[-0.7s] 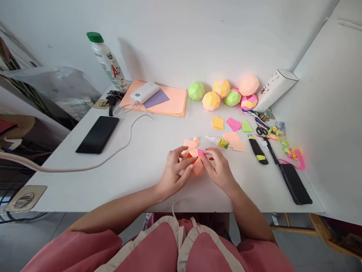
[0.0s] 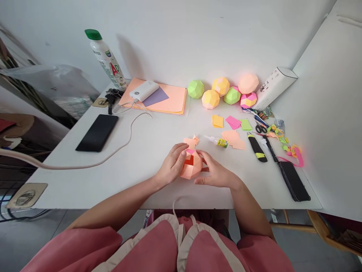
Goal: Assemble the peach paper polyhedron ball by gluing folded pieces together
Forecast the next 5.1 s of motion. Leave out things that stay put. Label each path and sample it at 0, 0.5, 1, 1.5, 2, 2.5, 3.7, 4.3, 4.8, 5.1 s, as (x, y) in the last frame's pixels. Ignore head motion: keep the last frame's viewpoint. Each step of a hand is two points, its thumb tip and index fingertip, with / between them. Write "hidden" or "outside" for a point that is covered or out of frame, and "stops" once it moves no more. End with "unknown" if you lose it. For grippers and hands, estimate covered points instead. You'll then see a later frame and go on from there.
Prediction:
peach and pink paper polyhedron ball: (191, 165) (197, 167) (196, 169) (196, 169) (196, 169) (196, 168) (197, 165) (198, 164) (201, 163) (200, 156)
left hand: (185, 150)/(191, 148) (196, 181)/(199, 149) (201, 185)/(200, 155) (201, 184)/(200, 155) (201, 184)/(200, 155) (201, 187)/(200, 154) (201, 187)/(194, 154) (201, 185)/(201, 155) (199, 179)/(198, 147) (196, 168)/(192, 142)
right hand: (194, 182)/(194, 151) (209, 167)/(201, 154) (205, 160)/(199, 162) (206, 159)/(203, 164) (207, 159)/(203, 164) (205, 165)/(207, 165) (221, 151)/(211, 145) (203, 154)/(196, 148) (209, 148)/(200, 145) (210, 146)/(202, 146)

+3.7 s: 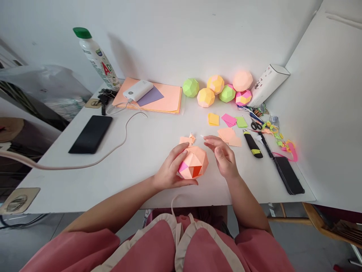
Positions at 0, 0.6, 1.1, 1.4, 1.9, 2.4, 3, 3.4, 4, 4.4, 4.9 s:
peach and pink paper polyhedron ball: (193, 162) (194, 162) (197, 161) (195, 154) (195, 155) (197, 165) (198, 169) (197, 169) (196, 168) (197, 170) (198, 173)
small glue bottle with yellow label: (215, 142) (215, 142) (215, 142) (215, 142) (215, 142) (215, 142) (215, 142) (214, 142) (220, 136) (230, 148) (221, 154)
left hand: (197, 184)/(189, 151) (198, 182)/(196, 152) (196, 176)/(194, 145) (192, 166)/(188, 140) (194, 169)/(190, 141) (198, 180)/(198, 149) (193, 195)/(195, 153) (191, 200)/(192, 153) (197, 193)/(197, 153) (198, 186)/(198, 155) (197, 186)/(198, 157)
right hand: (216, 148)/(206, 143) (199, 151)/(192, 146) (204, 145)/(196, 143) (205, 144)/(198, 144) (200, 145)/(196, 146) (204, 143)/(195, 152) (210, 142)/(196, 152) (212, 145)/(210, 139) (217, 138)/(220, 131) (241, 150)/(231, 143) (225, 155)/(226, 150)

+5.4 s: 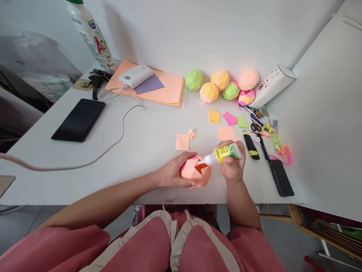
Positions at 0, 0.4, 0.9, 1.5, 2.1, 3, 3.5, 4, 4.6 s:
peach and pink paper polyhedron ball: (196, 172) (196, 171) (196, 171) (196, 171) (195, 171) (192, 162) stops
left hand: (195, 185)/(197, 155) (195, 185)/(197, 155) (195, 184)/(197, 155) (195, 183)/(196, 154) (195, 184)/(197, 154) (196, 175)/(193, 147) stops
right hand: (227, 157)/(229, 152) (227, 158)/(230, 153) (224, 161)/(230, 155) (224, 158)/(227, 152) (224, 161)/(228, 152) (230, 167)/(234, 156) (221, 170)/(229, 158) stops

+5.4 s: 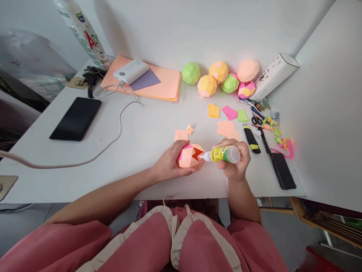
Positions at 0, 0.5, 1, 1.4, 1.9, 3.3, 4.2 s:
small glue bottle with yellow label: (221, 154) (223, 153) (228, 148) (232, 136) (228, 134) (249, 149) (238, 157)
small folded peach paper piece: (189, 130) (189, 130) (189, 130) (189, 130) (189, 130) (209, 181) (208, 182)
left hand: (194, 170)/(192, 142) (194, 170)/(192, 142) (195, 171)/(193, 142) (191, 175)/(193, 140) (183, 133)/(182, 125) (216, 180)/(205, 181) (218, 178)/(206, 182)
right hand: (218, 165)/(228, 153) (218, 163)/(229, 154) (229, 156)/(235, 149) (248, 124)/(233, 129) (242, 123)/(231, 129) (273, 148)/(247, 141) (261, 164)/(236, 151)

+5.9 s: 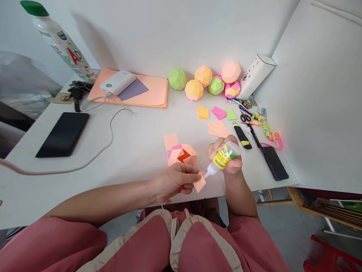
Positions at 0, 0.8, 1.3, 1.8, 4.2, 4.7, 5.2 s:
small glue bottle with yellow label: (223, 156) (224, 157) (230, 126) (213, 128) (208, 131) stops
small folded peach paper piece: (200, 181) (200, 181) (202, 170) (189, 146) (168, 141) (194, 143) (200, 137)
left hand: (208, 176)/(197, 181) (209, 176)/(196, 180) (205, 173)/(198, 174) (190, 146)/(184, 151) (179, 143)/(171, 145) (191, 146)/(195, 143) (182, 178)/(182, 142)
right hand: (240, 164)/(224, 153) (246, 158)/(223, 150) (240, 127)/(235, 126) (208, 130)/(214, 126) (211, 132)/(206, 130) (198, 145)/(199, 147) (204, 135)/(203, 138)

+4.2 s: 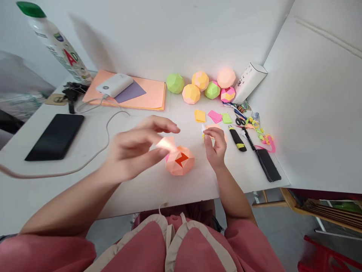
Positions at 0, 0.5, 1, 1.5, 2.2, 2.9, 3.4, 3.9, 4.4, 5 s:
peach and pink paper polyhedron ball: (180, 161) (180, 161) (181, 163) (178, 159) (168, 152) (167, 152) (168, 152) (176, 151) (172, 148) (173, 150)
small folded peach paper piece: (166, 144) (191, 146) (196, 140) (195, 143) (182, 154) (182, 157) (182, 156) (185, 150) stops
left hand: (177, 146)/(169, 149) (187, 149)/(192, 146) (179, 181)/(178, 145) (182, 173)/(175, 142) (179, 163)/(166, 138) (178, 161)/(166, 139) (179, 163)/(167, 140) (184, 163)/(173, 138) stops
right hand: (207, 136)/(202, 133) (195, 148)/(195, 150) (200, 138)/(199, 141) (199, 142)/(198, 143) (187, 153)/(186, 155) (184, 154)/(185, 157) (184, 153)/(185, 157) (186, 146)/(187, 150) stops

